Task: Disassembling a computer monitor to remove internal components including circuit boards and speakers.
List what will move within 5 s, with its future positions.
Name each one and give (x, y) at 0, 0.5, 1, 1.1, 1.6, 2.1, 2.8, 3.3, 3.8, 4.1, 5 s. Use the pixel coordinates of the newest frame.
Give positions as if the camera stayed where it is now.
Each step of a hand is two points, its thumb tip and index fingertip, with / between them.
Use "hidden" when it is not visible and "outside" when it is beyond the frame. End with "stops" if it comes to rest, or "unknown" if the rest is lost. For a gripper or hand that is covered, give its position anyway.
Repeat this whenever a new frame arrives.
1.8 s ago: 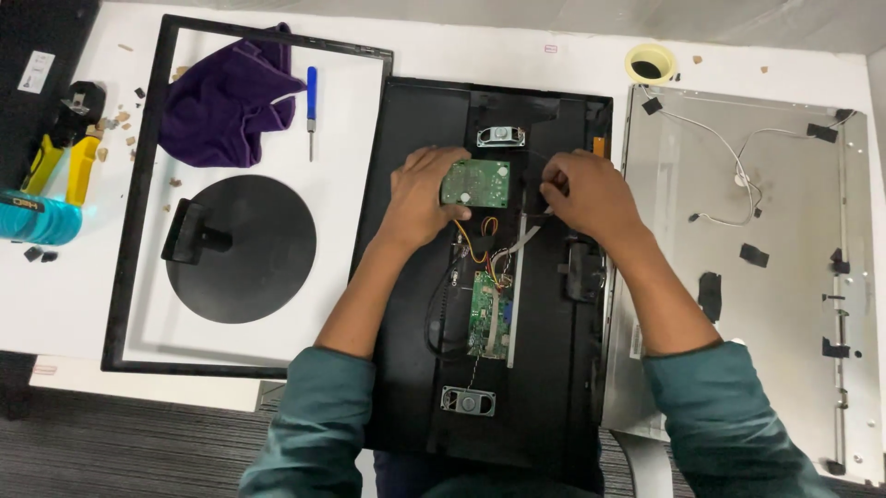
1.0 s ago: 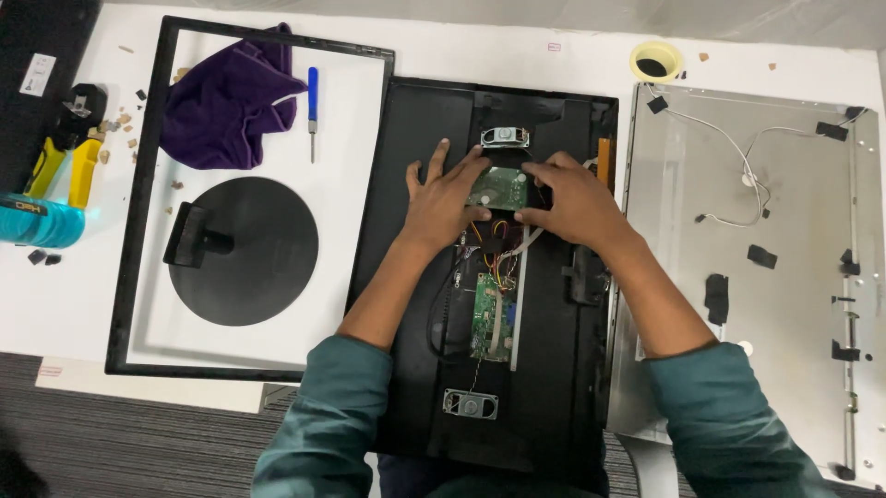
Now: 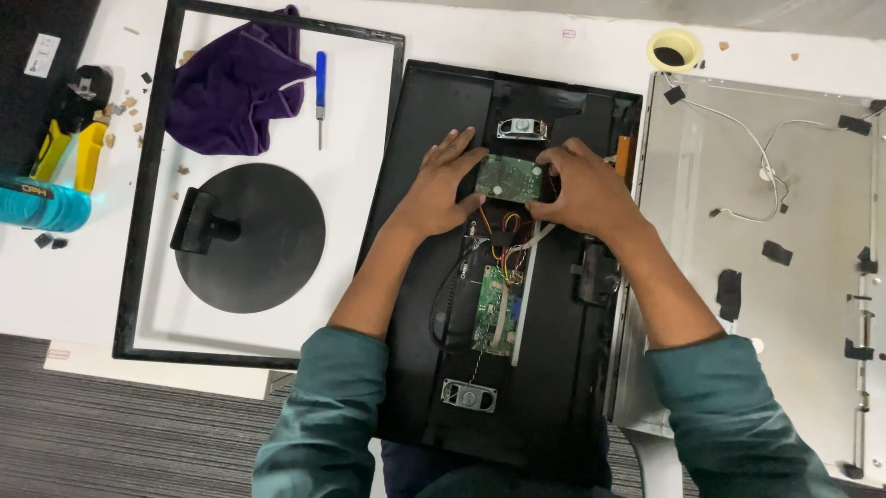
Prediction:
green power circuit board: (508, 178) (508, 178) (508, 179) (510, 179) (490, 190) stops
left hand: (481, 200)/(485, 151) (480, 190)/(484, 152) (479, 187)/(476, 135) (477, 188)/(471, 142) (493, 259)/(486, 275) (491, 261)/(488, 270) (490, 299)/(482, 306) (483, 308)/(474, 309) (474, 311)/(459, 311) (465, 303)/(459, 304) (466, 300)/(456, 302)
right hand: (532, 212)/(544, 167) (529, 209)/(541, 166) (528, 201)/(540, 162) (524, 198)/(540, 159) (540, 244)/(545, 213) (533, 290)/(531, 267) (513, 297)/(507, 276) (501, 304)/(494, 277) (493, 304)/(480, 274) (491, 297)/(489, 265) (480, 287)/(479, 253)

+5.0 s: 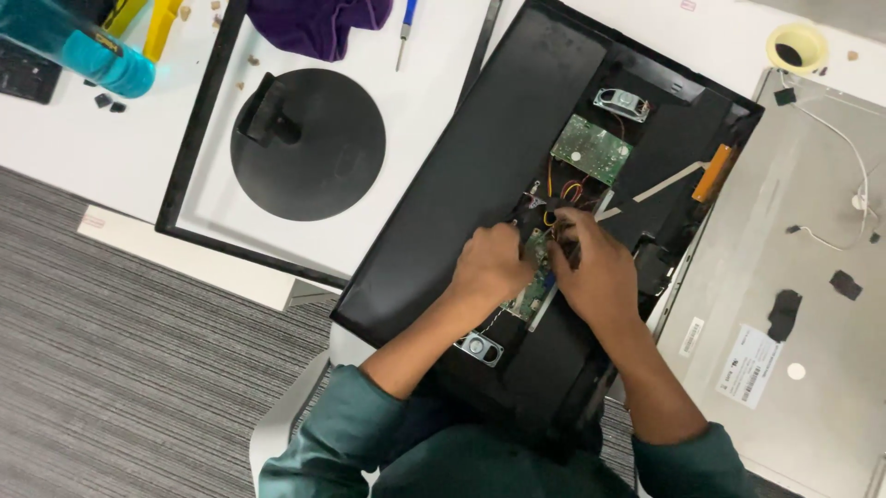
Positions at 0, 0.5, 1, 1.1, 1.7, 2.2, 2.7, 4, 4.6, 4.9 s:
left hand: (528, 255)/(516, 256) (510, 249)/(493, 227) (281, 304)/(294, 290) (291, 304)/(303, 285) (323, 310)/(351, 304) (397, 266)/(385, 247) (461, 292)/(444, 236) (467, 289)/(444, 232) (472, 290)/(447, 230) (472, 293)/(450, 234)
right hand: (548, 246)/(560, 210) (580, 254)/(609, 212) (657, 423)/(688, 418) (642, 421)/(677, 413) (657, 383)/(681, 360) (678, 335)/(695, 315) (669, 328)/(680, 311) (662, 332)/(669, 314) (659, 329)/(674, 312) (664, 330)/(676, 311)

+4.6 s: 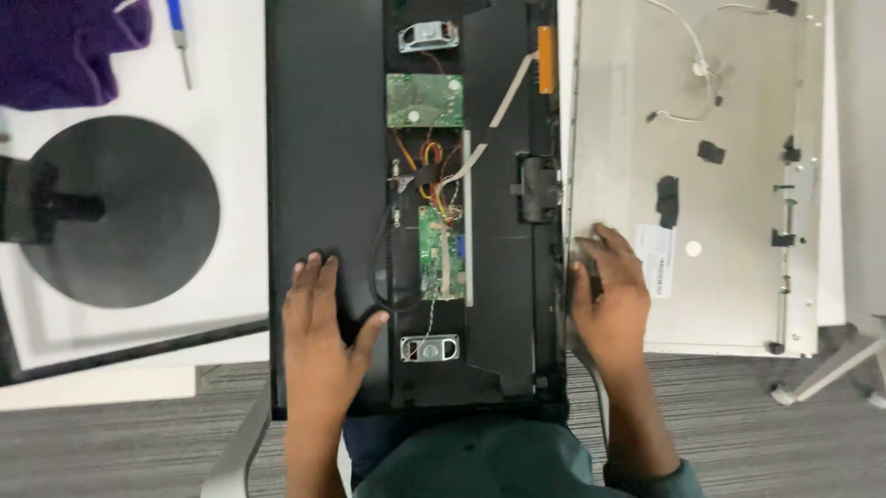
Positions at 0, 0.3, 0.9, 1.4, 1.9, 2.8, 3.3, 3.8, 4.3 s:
left hand: (387, 312)/(331, 262) (390, 313)/(338, 262) (396, 315)/(338, 267) (394, 316)/(340, 271) (392, 313)/(338, 267) (280, 323)/(264, 315) (278, 325)/(264, 315) stops
right hand: (581, 263)/(588, 241) (585, 262)/(589, 239) (587, 266)/(590, 242) (583, 269)/(590, 245) (583, 270)/(589, 243) (559, 269)/(572, 245) (516, 230)/(523, 168) (520, 270)/(526, 213) (508, 202)/(513, 180)

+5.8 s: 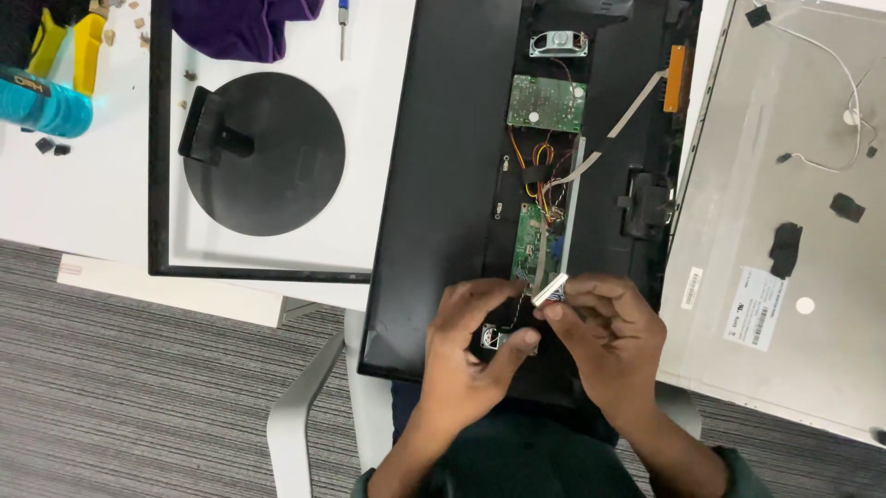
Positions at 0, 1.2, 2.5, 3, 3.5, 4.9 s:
black display cable with white connector: (551, 290) (534, 313) (522, 360) (518, 358) (515, 355) (487, 228)
left hand: (531, 329)/(523, 294) (517, 327)/(517, 307) (516, 344)/(507, 329) (496, 336)/(504, 329) (498, 340)/(504, 332) (488, 296)/(477, 286)
right hand: (555, 310)/(566, 286) (538, 327)/(545, 305) (520, 383)/(528, 387) (518, 382)/(530, 382) (512, 376)/(525, 381) (590, 256)/(604, 226)

